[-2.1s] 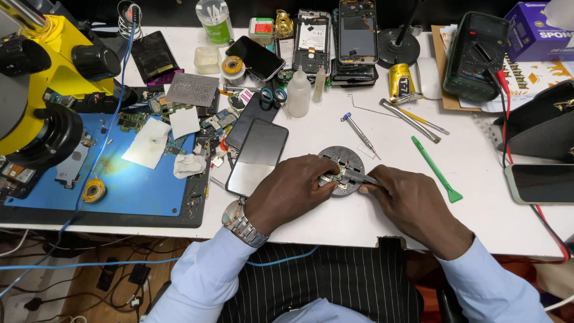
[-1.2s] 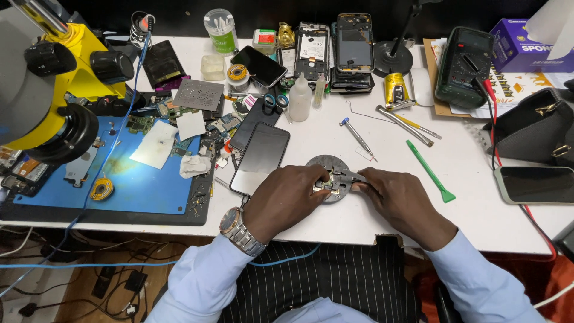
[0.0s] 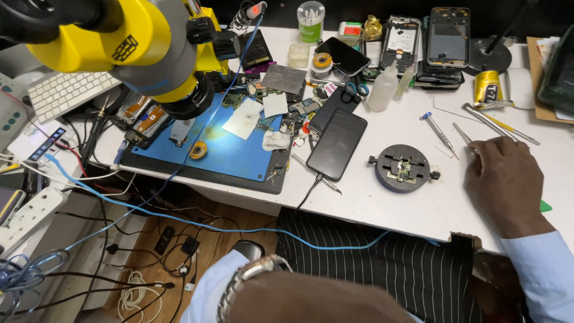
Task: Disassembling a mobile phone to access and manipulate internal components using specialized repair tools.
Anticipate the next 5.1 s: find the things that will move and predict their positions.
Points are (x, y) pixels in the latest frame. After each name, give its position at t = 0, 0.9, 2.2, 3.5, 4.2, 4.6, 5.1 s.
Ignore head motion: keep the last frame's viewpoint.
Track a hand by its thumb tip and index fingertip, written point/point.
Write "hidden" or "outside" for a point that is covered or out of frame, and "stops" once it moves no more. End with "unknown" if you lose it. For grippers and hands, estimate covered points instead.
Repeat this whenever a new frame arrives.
translucent flux syringe: (405, 82) (405, 82) (436, 136) (413, 128) (443, 136) (446, 137) (445, 142)
left hand: (367, 317)/(424, 318) (156, 88)/(184, 117) (447, 120)/(461, 101) (439, 106)/(447, 97) (455, 128)/(457, 116) (454, 133)/(462, 114) (439, 141)/(448, 127)
right hand: (481, 160)/(473, 145) (439, 107)/(423, 96) (457, 129)/(449, 108) (471, 139)/(459, 104) (456, 126)/(465, 120) (460, 118)/(468, 117) (462, 113)/(464, 116)

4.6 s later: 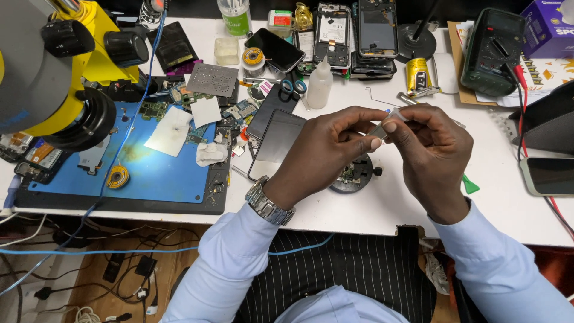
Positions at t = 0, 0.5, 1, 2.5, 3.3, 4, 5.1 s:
translucent flux syringe: (382, 129) (382, 133) (372, 130) (366, 134) (364, 133) (364, 133) (369, 129)
left hand: (382, 141)/(389, 118) (372, 144)/(380, 128) (364, 137)/(367, 125) (361, 138)/(363, 126) (362, 134)/(363, 122) (361, 131)/(362, 121) (368, 183)/(343, 132)
right hand: (388, 121)/(396, 119) (391, 113)/(393, 114) (370, 119)/(378, 110) (364, 118)/(375, 112) (360, 117)/(371, 113) (361, 114)/(371, 112) (361, 118)/(379, 107)

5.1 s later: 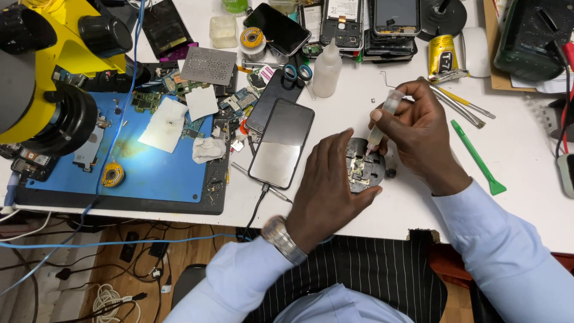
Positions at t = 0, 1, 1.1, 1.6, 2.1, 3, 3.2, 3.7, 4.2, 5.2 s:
translucent flux syringe: (382, 121) (381, 132) (381, 132) (383, 131) (384, 130) (386, 132) (386, 132) (381, 134) (380, 135) (394, 125)
left hand: (379, 189)/(352, 131) (369, 202)/(368, 131) (370, 201)/(368, 130) (369, 201)/(367, 131) (369, 202)/(368, 131) (370, 202)/(366, 128) (370, 203)/(366, 128) (371, 203)/(362, 125) (371, 203)/(363, 125) (374, 203)/(342, 129)
right hand: (373, 114)/(395, 100) (371, 129)/(393, 115) (372, 129)/(393, 114) (373, 127)/(395, 115) (376, 125)/(397, 112) (377, 126)/(398, 112) (377, 124)/(398, 113) (372, 127)/(394, 114) (371, 130)/(393, 116) (394, 105)/(407, 95)

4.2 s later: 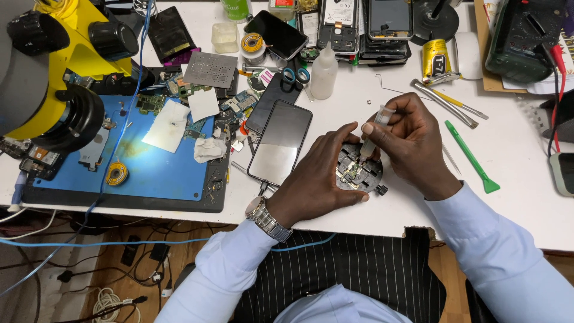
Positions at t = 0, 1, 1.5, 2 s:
round gray circuit board holder with small board: (357, 169) (347, 170) (339, 174) (339, 174)
translucent flux syringe: (374, 134) (387, 124) (388, 128) (384, 143)
left hand: (366, 200)/(357, 124) (369, 200)/(337, 128) (278, 163)/(281, 129) outside
right hand: (365, 129)/(386, 115) (386, 105)/(399, 95) (379, 118)/(388, 98) (377, 138)/(381, 120)

